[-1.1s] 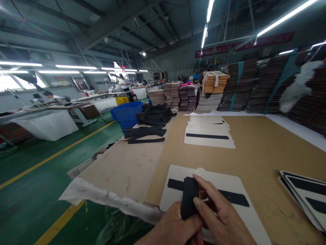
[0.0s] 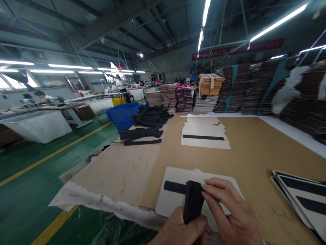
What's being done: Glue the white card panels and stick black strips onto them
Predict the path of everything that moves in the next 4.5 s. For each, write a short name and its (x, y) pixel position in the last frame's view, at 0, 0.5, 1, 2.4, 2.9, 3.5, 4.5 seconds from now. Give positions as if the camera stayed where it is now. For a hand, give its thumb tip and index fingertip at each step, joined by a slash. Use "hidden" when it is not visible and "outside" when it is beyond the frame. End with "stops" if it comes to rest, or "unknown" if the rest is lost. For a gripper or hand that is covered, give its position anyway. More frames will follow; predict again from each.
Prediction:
bundle of black strips: (192, 212) (184, 207) (157, 226) (150, 194) (149, 192) (144, 191) (144, 185)
black strip: hidden (194, 202) (267, 181) (198, 179) (198, 173) (198, 176) (192, 174)
left hand: (206, 221)/(208, 239) (203, 207)/(203, 240) (172, 222)/(171, 232) (165, 197)/(170, 185) (160, 196)/(170, 185) (158, 195)/(170, 183) (164, 188)/(175, 173)
right hand: (208, 197)/(202, 190) (200, 210)/(198, 224) (252, 145)/(248, 157) (177, 171)/(177, 173) (197, 175)/(193, 168) (230, 181)/(233, 181) (233, 185)/(215, 177)

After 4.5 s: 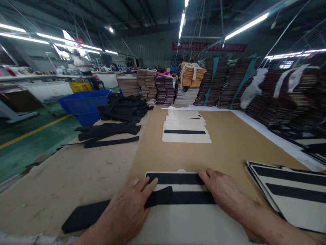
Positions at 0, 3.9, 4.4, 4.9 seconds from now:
bundle of black strips: (112, 208) (147, 149) outside (150, 233)
white card panel: (186, 134) (185, 134) (186, 184) (188, 193)
left hand: (142, 204)/(156, 180) (165, 144)/(165, 143) outside/(147, 213) outside
right hand: (218, 184)/(200, 177) (202, 145)/(204, 144) (224, 235)/(218, 207) (208, 244)/(194, 215)

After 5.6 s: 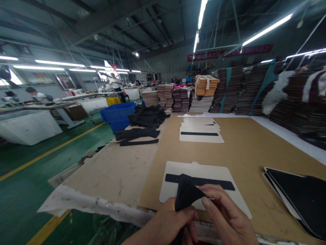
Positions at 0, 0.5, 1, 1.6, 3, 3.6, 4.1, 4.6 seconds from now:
bundle of black strips: (182, 203) (184, 202) (149, 183) (151, 186) (149, 184) (145, 182) stops
black strip: (192, 195) (199, 199) (210, 167) (192, 168) (191, 163) stops
left hand: (196, 210)/(196, 237) (200, 215)/(196, 236) (166, 183)/(172, 179) (166, 187)/(172, 179) (162, 188)/(170, 180) (161, 186)/(171, 176) (161, 186)/(171, 177) (162, 185)/(171, 172)
right hand: (204, 202)/(198, 196) (211, 186)/(204, 191) (187, 158)/(188, 161) (175, 165)/(173, 165) (195, 167)/(190, 161) (224, 172)/(222, 171) (225, 170)/(224, 169) (227, 170)/(219, 169)

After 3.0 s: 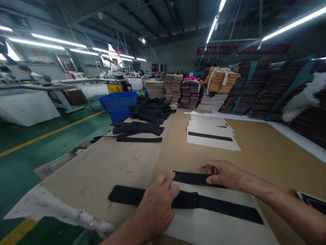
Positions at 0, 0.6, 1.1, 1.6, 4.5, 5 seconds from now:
bundle of black strips: (149, 197) (144, 195) (144, 194) (144, 194) (171, 144) (124, 230)
white card panel: (212, 139) (212, 139) (212, 139) (212, 139) (211, 136) (211, 201)
black strip: (209, 180) (209, 182) (209, 182) (208, 182) hidden outside
left hand: (165, 205)/(175, 195) (163, 201)/(176, 188) (163, 201)/(176, 188) (165, 200)/(177, 183) (191, 142)/(189, 141) (149, 241)/(168, 210)
right hand: (209, 181)/(201, 171) (247, 192)/(242, 191) (246, 189)/(244, 187) (251, 191)/(239, 186) (231, 146)/(232, 149) outside/(253, 230)

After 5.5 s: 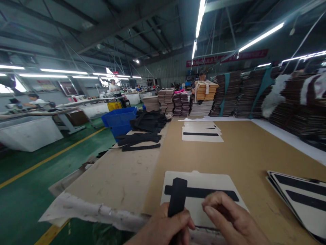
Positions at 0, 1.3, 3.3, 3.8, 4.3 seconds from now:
bundle of black strips: (176, 204) (144, 197) (151, 197) (144, 194) (144, 192)
black strip: hidden (228, 174) (190, 176) (198, 178) (196, 176)
left hand: (191, 212)/(193, 229) (163, 202)/(170, 197) (172, 198)/(171, 191) (160, 196)/(170, 185) (160, 196)/(169, 184)

